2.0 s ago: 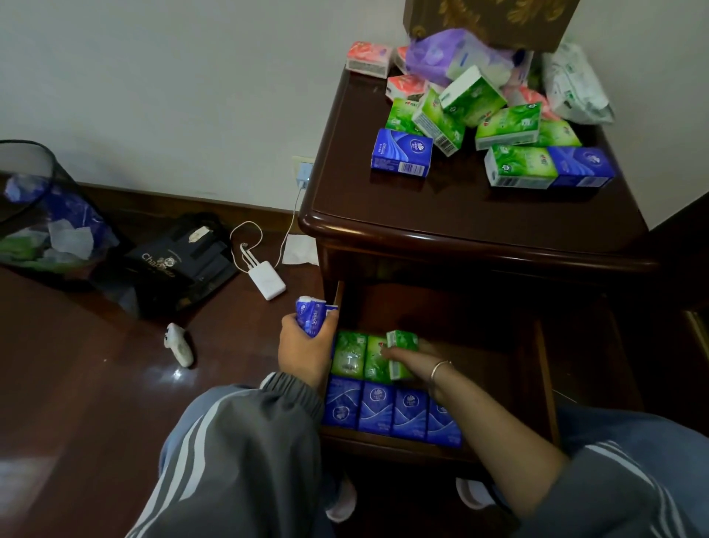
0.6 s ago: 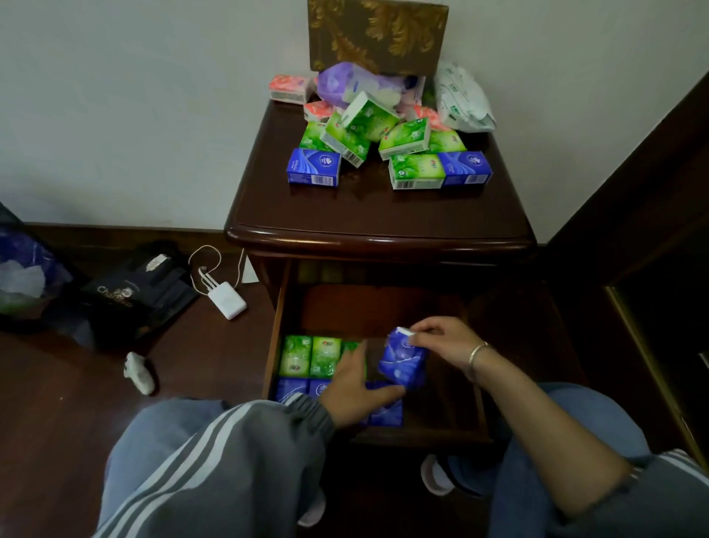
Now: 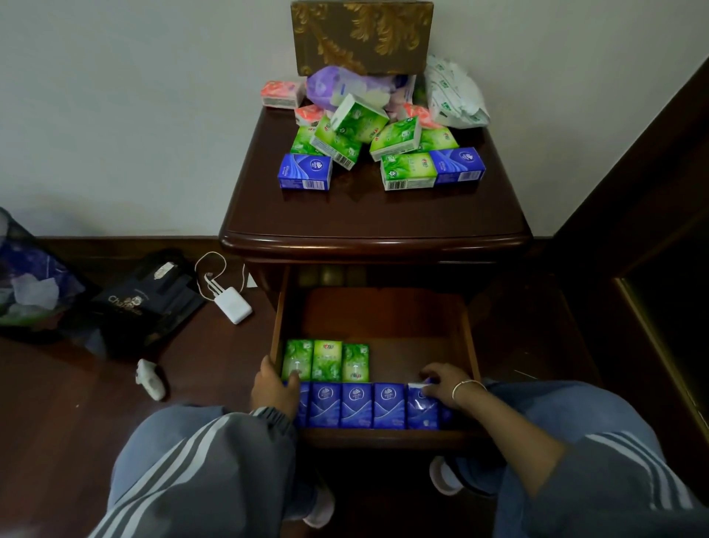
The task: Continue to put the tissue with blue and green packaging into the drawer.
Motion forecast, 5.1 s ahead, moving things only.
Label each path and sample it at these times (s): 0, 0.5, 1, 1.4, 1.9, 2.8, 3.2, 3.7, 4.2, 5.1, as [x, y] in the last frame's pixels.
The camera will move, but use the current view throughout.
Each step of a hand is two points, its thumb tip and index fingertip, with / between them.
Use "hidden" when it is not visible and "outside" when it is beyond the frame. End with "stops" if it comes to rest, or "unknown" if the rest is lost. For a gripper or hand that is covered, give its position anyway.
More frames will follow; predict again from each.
green tissue pack: [359, 118] [359, 118] [359, 118] [359, 118] [363, 121] [243, 146] [252, 170] stops
green tissue pack: [336, 142] [336, 142] [336, 142] [336, 142] [312, 157] [266, 185] [271, 208] stops
blue tissue pack: [456, 165] [456, 165] [456, 165] [456, 165] [456, 165] [456, 165] [457, 165] [459, 179] [322, 150] [300, 165]
blue tissue pack: [305, 172] [305, 172] [305, 172] [305, 172] [305, 172] [305, 172] [305, 172] [305, 172] [305, 172] [313, 190]
left hand: [294, 374]/[273, 363] [296, 372]/[278, 368] [261, 332]/[244, 330] [252, 181]/[235, 162] [365, 141]/[328, 110] [239, 163]/[232, 179] [248, 187]/[236, 200] [245, 187]/[236, 196] stops
right hand: [423, 390]/[421, 370] [420, 395]/[420, 391] [423, 344]/[420, 321] [465, 196]/[490, 177] [474, 209]/[487, 187] [473, 207]/[483, 189] [481, 174]/[482, 146] [461, 194]/[474, 169] [317, 170]/[331, 130] [273, 163]/[316, 173]

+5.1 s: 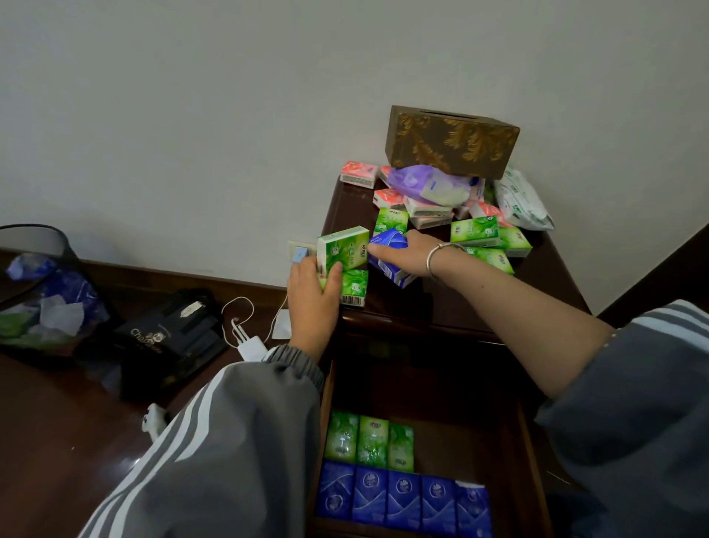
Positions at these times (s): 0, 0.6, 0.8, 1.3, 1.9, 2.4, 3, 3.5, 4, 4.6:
green tissue pack: [343, 249] [342, 250] [335, 282] [394, 412] [400, 412] [403, 411] [391, 413] [439, 444] [486, 504] [463, 465]
green tissue pack: [352, 286] [351, 286] [353, 321] [407, 452] [413, 452] [415, 452] [405, 452] [431, 490] [418, 494] [411, 455]
blue tissue pack: [388, 246] [465, 288] [532, 447] [506, 477] [481, 491] [487, 506] [501, 523] [504, 512] stops
blue tissue pack: [397, 271] [478, 319] [554, 486] [518, 514] hidden hidden hidden hidden hidden hidden
left hand: [335, 262]/[326, 267] [333, 261]/[326, 270] [328, 301]/[322, 310] [385, 427]/[381, 434] [392, 425]/[395, 438] [396, 425]/[397, 437] [384, 426]/[387, 438] [423, 453]/[412, 468] [429, 488]/[406, 462] [408, 440]/[405, 423]
right hand: [367, 243]/[397, 254] [455, 290]/[467, 284] [526, 453]/[535, 439] [502, 478]/[526, 476] [493, 488]/[510, 480] [513, 493]/[505, 479] [506, 509]/[487, 486] [464, 447]/[458, 429] [496, 482]/[479, 466] [467, 445]/[455, 433]

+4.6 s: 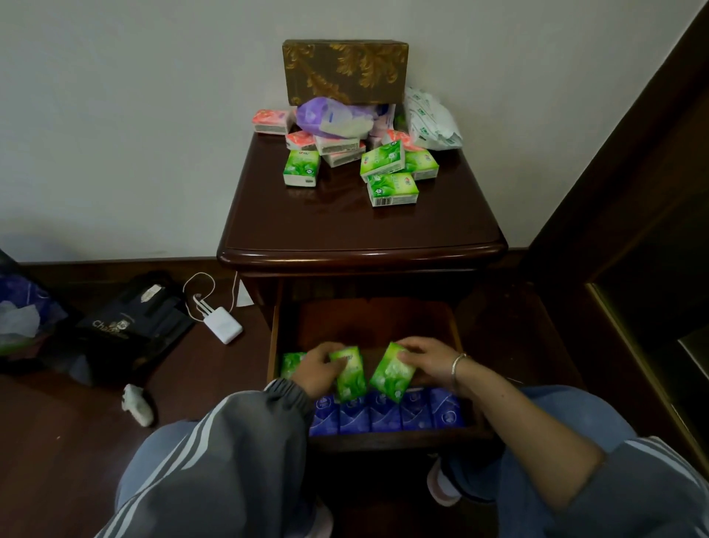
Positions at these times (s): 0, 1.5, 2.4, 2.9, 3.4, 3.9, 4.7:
green tissue pack: [382, 161] [382, 161] [397, 154] [351, 202] [275, 211] [265, 213] [265, 212]
green tissue pack: [392, 189] [392, 189] [400, 188] [359, 229] [286, 237] [279, 238] [281, 235]
green tissue pack: [301, 167] [301, 167] [301, 167] [301, 167] [301, 167] [302, 168] [381, 200]
left hand: [344, 360]/[343, 349] [346, 337]/[360, 309] [414, 205]/[392, 137] [377, 241]/[349, 190] [304, 251]/[272, 200] [293, 249]/[259, 205] [299, 244]/[259, 205]
right hand: [397, 355]/[389, 348] [400, 361]/[384, 334] [450, 226]/[453, 208] [452, 225]/[452, 209] [431, 207]/[434, 183] [311, 193]/[297, 169] [359, 215]/[392, 182]

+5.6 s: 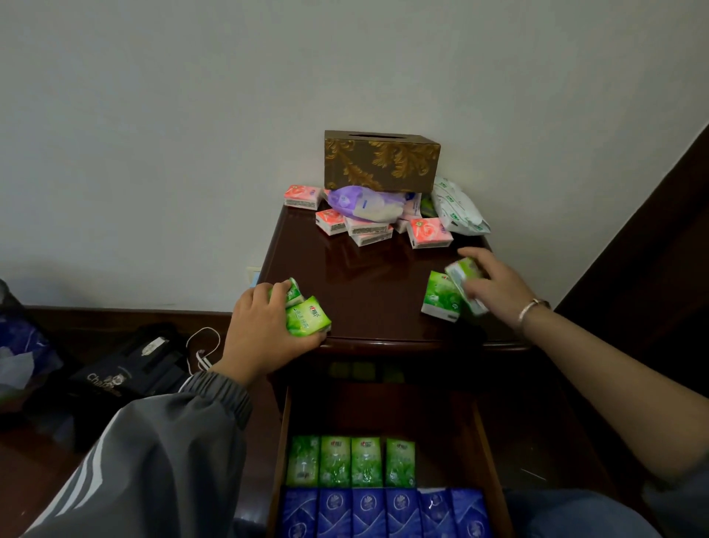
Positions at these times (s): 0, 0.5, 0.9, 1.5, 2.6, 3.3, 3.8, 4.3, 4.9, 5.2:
green tissue pack: [291, 293] [292, 291] [282, 323] [311, 447] [317, 436] [320, 437] [347, 448] [399, 452] hidden hidden
green tissue pack: [307, 317] [308, 315] [300, 341] [327, 460] [333, 452] [334, 453] [362, 465] [444, 459] [421, 460] [419, 462]
green tissue pack: [442, 296] [426, 290] [467, 437] [426, 450] [421, 459] [422, 456] [422, 456] [422, 456] hidden hidden
green tissue pack: [468, 284] [437, 279] [485, 410] [434, 432] hidden [438, 446] [452, 453] stops
left hand: [325, 330]/[287, 284] [324, 332]/[286, 285] [327, 362]/[281, 316] [358, 469]/[317, 436] [361, 459]/[320, 425] [364, 462]/[325, 428] [395, 485]/[346, 440] [410, 451]/[383, 415] [391, 444]/[390, 423] [390, 449]/[388, 428]
right hand: [462, 283]/[456, 250] [419, 302]/[446, 267] [467, 448]/[478, 377] [418, 457]/[444, 417] [431, 457]/[441, 416] [442, 454]/[435, 435] [369, 455]/[372, 470] [449, 444]/[450, 428] [427, 443]/[425, 425] [425, 451]/[429, 425]

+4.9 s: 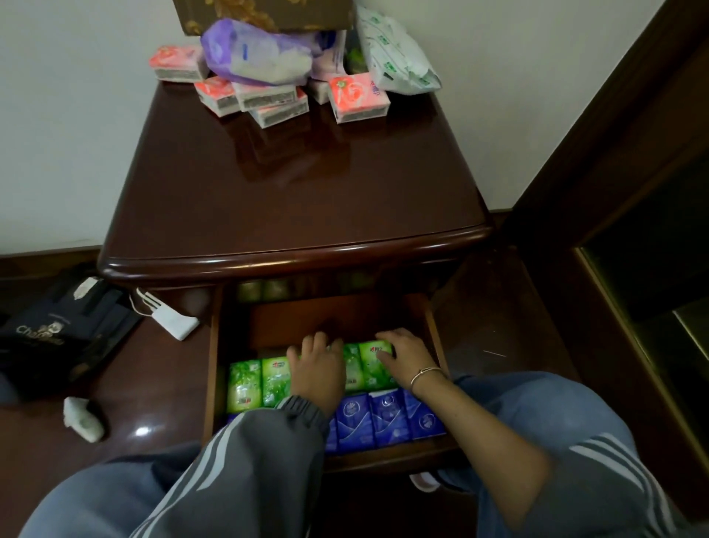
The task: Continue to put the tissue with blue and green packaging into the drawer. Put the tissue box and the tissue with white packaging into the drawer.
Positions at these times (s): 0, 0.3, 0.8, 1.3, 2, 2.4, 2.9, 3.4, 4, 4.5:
green tissue pack: [354, 59] [354, 59] [354, 59] [354, 59] [354, 59] [354, 59] [354, 59] [354, 59] [360, 59] [384, 6]
brown and gold tissue box: [266, 13] [266, 13] [266, 13] [266, 13] [266, 13] outside outside [131, 154] [141, 168] [141, 162]
white tissue pack with green print: [395, 52] [395, 52] [395, 52] [395, 52] [395, 52] [395, 52] [395, 52] [388, 47] [392, 71] [424, 45]
left hand: [340, 357]/[340, 335] [340, 360]/[339, 340] [336, 362]/[340, 325] [205, 271]/[230, 250] outside outside [128, 15]/outside [188, 199]/[131, 144] [197, 183]/[130, 141] [199, 185]/[138, 145]
right hand: [378, 350]/[377, 332] [377, 358]/[382, 331] [372, 364]/[382, 329] [414, 202]/[409, 186] [364, 172]/[380, 141] [364, 174]/[379, 140] [368, 172]/[383, 150] [370, 80]/[400, 38] [354, 79]/[377, 47] [381, 31]/[415, 8]

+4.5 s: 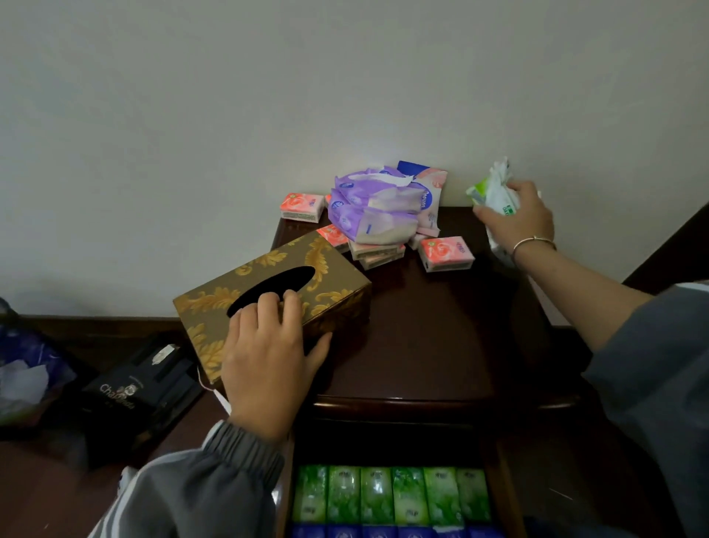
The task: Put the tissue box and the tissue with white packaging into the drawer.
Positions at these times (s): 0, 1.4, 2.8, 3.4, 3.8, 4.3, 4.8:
green tissue pack: [479, 192] [522, 499] [470, 472] [466, 488] stops
brown and gold tissue box: [273, 300] [369, 528] [326, 493] [326, 493] [326, 493] [360, 502] [357, 502]
white tissue pack with green print: [504, 207] [545, 515] [596, 515] [553, 507] [450, 513] [484, 517] [482, 466]
left hand: [323, 333]/[284, 300] outside/[388, 531] [478, 475]/[469, 459] [514, 471]/[533, 492] [424, 509]/[438, 488] [353, 528]/[337, 477] [319, 532]/[300, 478]
right hand: [475, 208]/[503, 191] outside/[561, 515] [584, 521]/[599, 488] outside/[561, 472] outside/[522, 521] outside [501, 516]/[508, 516]

